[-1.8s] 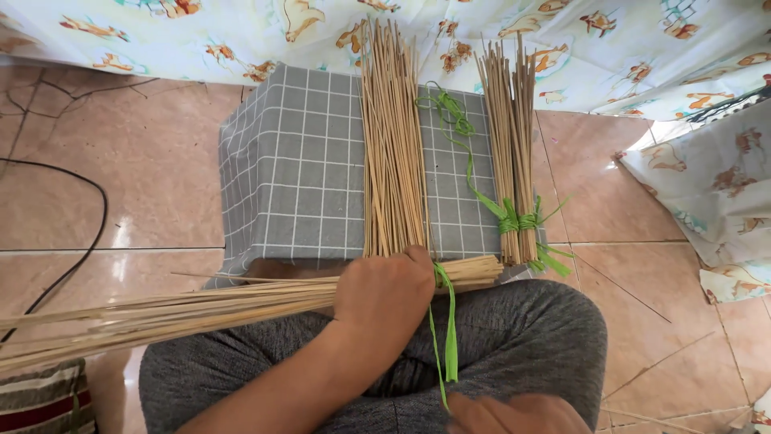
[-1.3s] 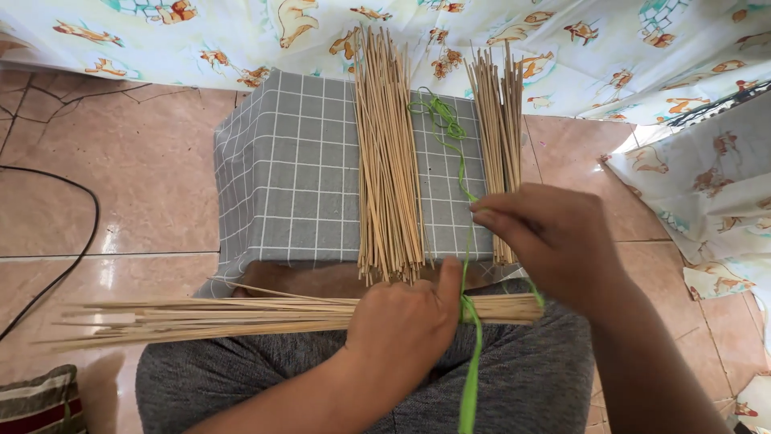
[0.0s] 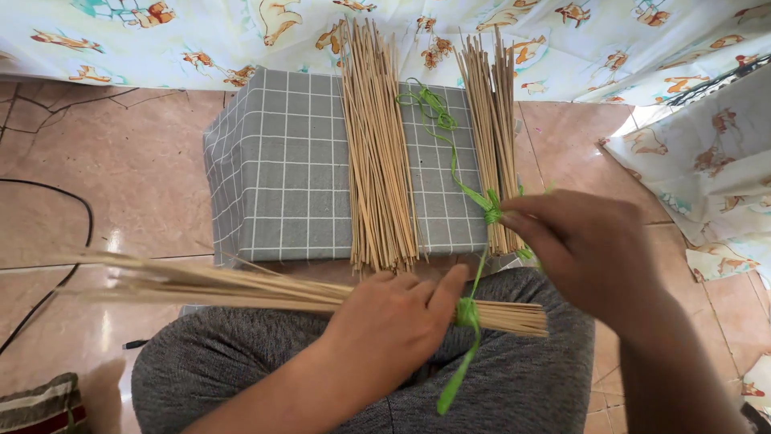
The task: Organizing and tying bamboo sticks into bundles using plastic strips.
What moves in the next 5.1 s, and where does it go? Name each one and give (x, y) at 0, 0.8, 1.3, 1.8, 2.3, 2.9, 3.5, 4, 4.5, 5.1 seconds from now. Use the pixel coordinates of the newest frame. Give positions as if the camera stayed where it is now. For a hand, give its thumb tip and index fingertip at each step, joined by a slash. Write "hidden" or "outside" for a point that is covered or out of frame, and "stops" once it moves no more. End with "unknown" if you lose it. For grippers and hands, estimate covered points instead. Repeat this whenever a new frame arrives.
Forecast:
bundle of bamboo sticks: (307, 295) (244, 301) (251, 304) (279, 300) (203, 280) (264, 268) (251, 242) (285, 259) (362, 277) (414, 285)
green plastic strip: (466, 312) (443, 282) (442, 274) (455, 315) (403, 236) (417, 243) (435, 242) (401, 198) (433, 208) (442, 197)
left hand: (433, 315)/(454, 255) (413, 292)/(420, 245) (408, 284)/(412, 248) (423, 320)/(424, 303) (370, 245)/(370, 237) (387, 247)/(374, 254) (407, 250)/(400, 236) (385, 221)/(390, 157) (423, 234)/(413, 186) (437, 203)/(441, 173)
right hand: (513, 223)/(510, 210) (536, 355)/(539, 349) (434, 357)/(426, 348) (504, 233)/(503, 222) (425, 340)/(421, 320) (422, 264)/(420, 269) (460, 191)/(453, 184) (433, 253)/(423, 254) (455, 226)/(450, 229) (449, 204)/(447, 199)

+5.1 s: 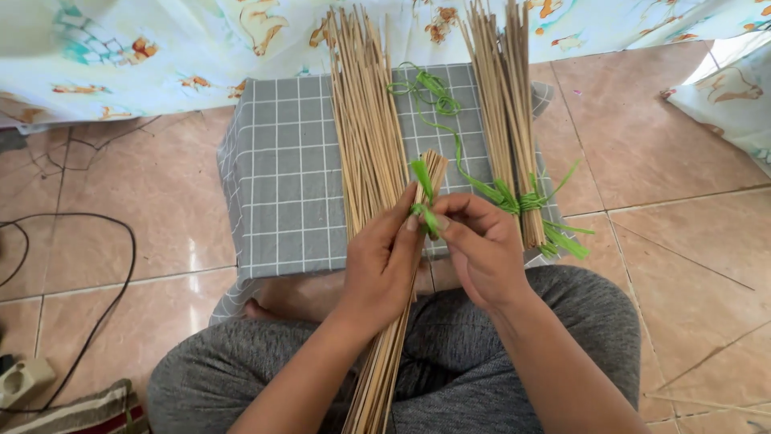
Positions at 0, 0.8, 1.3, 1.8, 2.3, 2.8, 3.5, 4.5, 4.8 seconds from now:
bundle of bamboo sticks: (393, 313) (380, 308) (379, 308) (380, 312) (371, 317) (369, 310) (370, 306) (485, 186) (550, 142)
green plastic strip: (424, 211) (414, 209) (413, 209) (425, 215) (402, 227) (401, 222) (397, 223) (606, 171) (583, 199)
left hand: (412, 223)/(420, 184) (406, 207)/(411, 203) (417, 222)/(412, 200) (409, 224)/(418, 218) (391, 220)/(386, 254) (394, 211)/(399, 221) (369, 200)/(379, 209) (274, 183)/(289, 174) (310, 192)/(320, 181)
right hand: (435, 217)/(434, 211) (420, 206)/(422, 195) (413, 219)/(413, 212) (431, 197)/(425, 209) (405, 244)/(422, 198) (410, 226)/(410, 236) (437, 221)/(447, 254) (602, 214)/(612, 188) (617, 248)/(640, 228)

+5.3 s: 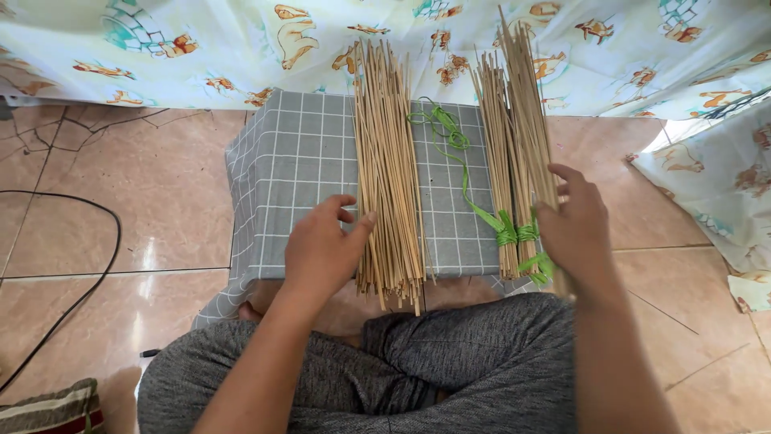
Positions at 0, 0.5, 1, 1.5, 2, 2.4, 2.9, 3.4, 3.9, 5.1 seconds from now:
bundle of bamboo sticks: (535, 151) (518, 158) (523, 159) stops
green plastic strip: (542, 263) (582, 217) (565, 221) (547, 225) (531, 228) stops
handful of bamboo sticks: hidden hidden hidden hidden (364, 170) (360, 167) (359, 165) (339, 166) (344, 186) (356, 132)
left hand: (370, 218)/(351, 207) (385, 220)/(349, 208) (374, 212)/(353, 214) (372, 216)/(353, 213) (370, 221)/(350, 208) (359, 220)/(343, 205) (353, 204)/(342, 195) (345, 203)/(333, 201) (360, 211)/(360, 207) (388, 171)/(375, 178)
right hand: (536, 210)/(550, 172) (508, 202)/(527, 179) (518, 196)/(538, 178) (487, 198)/(503, 174) (402, 255)/(401, 227) (403, 254)/(403, 225) (402, 254)/(403, 225) (401, 254)/(400, 223) (380, 251)/(388, 219) (408, 224)/(412, 206)

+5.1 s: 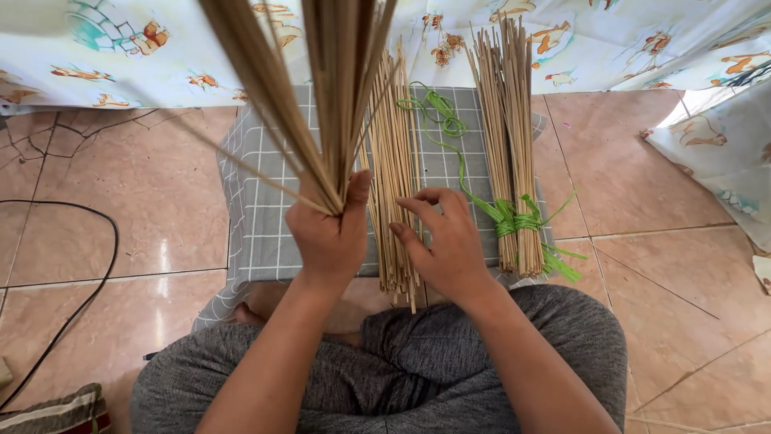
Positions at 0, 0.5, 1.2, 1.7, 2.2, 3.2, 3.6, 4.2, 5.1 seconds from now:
handful of bamboo sticks: (325, 127) (343, 117) (567, 161) (466, 131) (360, 106) (305, 134) (288, 148) (334, 168) (338, 164)
left hand: (363, 167)/(351, 174) (361, 167)/(350, 183) (438, 276)/(433, 260) (402, 226)/(409, 236) (364, 168)/(367, 204) (366, 186)/(371, 244) (337, 191)/(357, 229) (383, 224)/(382, 253) (379, 216)/(410, 250)
right hand: (393, 220)/(398, 200) (389, 225)/(396, 198) (479, 190)/(453, 192) (480, 211)/(483, 141) (453, 195)/(436, 186) (364, 275)/(359, 267) (423, 215)/(432, 207) (419, 213)/(426, 206) (430, 236)/(426, 224)

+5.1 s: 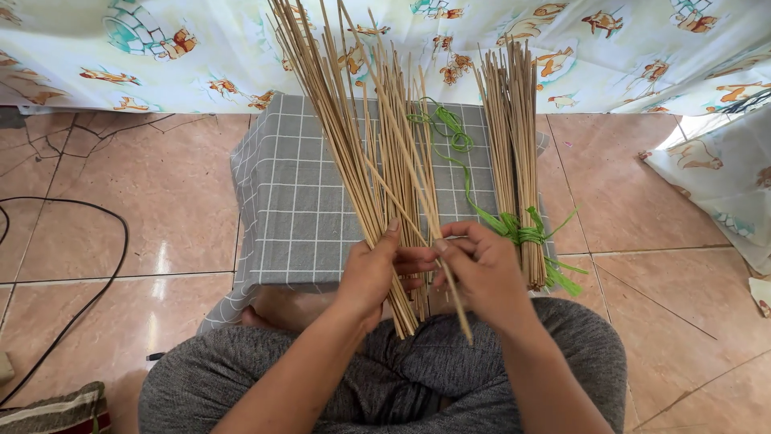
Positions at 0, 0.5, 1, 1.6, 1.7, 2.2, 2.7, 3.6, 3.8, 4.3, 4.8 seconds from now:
handful of bamboo sticks: (353, 171) (339, 166) (227, 176) (233, 176) (238, 174) (270, 162) (286, 169) (247, 170) (269, 171) (256, 165) (271, 163)
single thin bamboo stick: (392, 199) (366, 160) (366, 160) (366, 160) (366, 160) (365, 158) (380, 173) hidden hidden hidden hidden
left hand: (391, 223)/(420, 257) (400, 219)/(407, 248) (319, 209)/(348, 229) (317, 201)/(342, 242) (343, 213)/(365, 243) (341, 211)/(361, 250) (348, 206)/(380, 236) (349, 215)/(367, 262) (344, 207)/(371, 251) (323, 199)/(353, 223) (343, 203)/(363, 235)
right hand: (440, 244)/(436, 233) (401, 256)/(387, 259) (435, 258)/(414, 228) (474, 248)/(395, 233) (477, 254)/(391, 234) (421, 235)/(423, 232) (437, 241)/(428, 244) (446, 257)/(405, 238) (465, 265)/(406, 235) (436, 258)/(450, 247) (451, 265)/(445, 242)

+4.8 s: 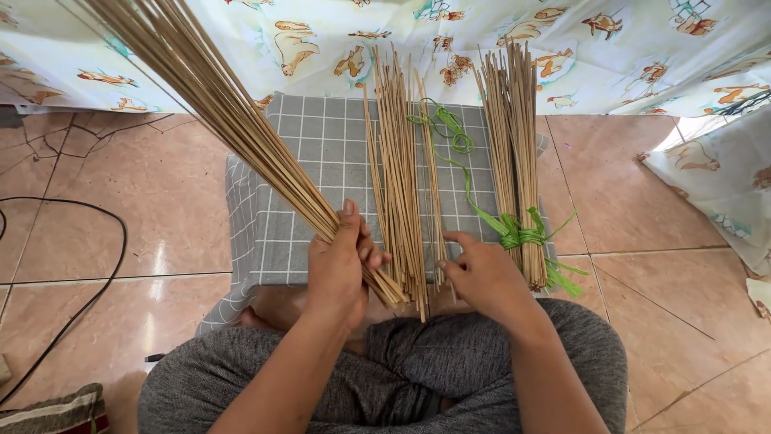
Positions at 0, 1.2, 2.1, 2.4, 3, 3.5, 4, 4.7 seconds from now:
handful of bamboo sticks: (271, 163) (311, 161) (294, 150) (267, 152) (331, 173) (338, 171) (370, 178) (369, 189)
pile of loose bamboo sticks: (398, 177) (398, 177) (398, 177) (398, 177) (398, 177) (404, 178) (412, 179) (414, 177)
left hand: (343, 202)/(364, 234) (418, 238)/(428, 267) (394, 235)/(398, 201) (334, 197)/(358, 228) (370, 227)/(383, 233) (375, 230)/(380, 233) (397, 234)/(399, 237) (392, 238)/(400, 236)
right hand: (450, 264)/(444, 242) (392, 312)/(384, 272) (384, 304)/(376, 299) (402, 286)/(399, 262) (445, 269)/(448, 234) (412, 255)/(435, 230) (410, 278)/(435, 231) (428, 263)/(434, 243)

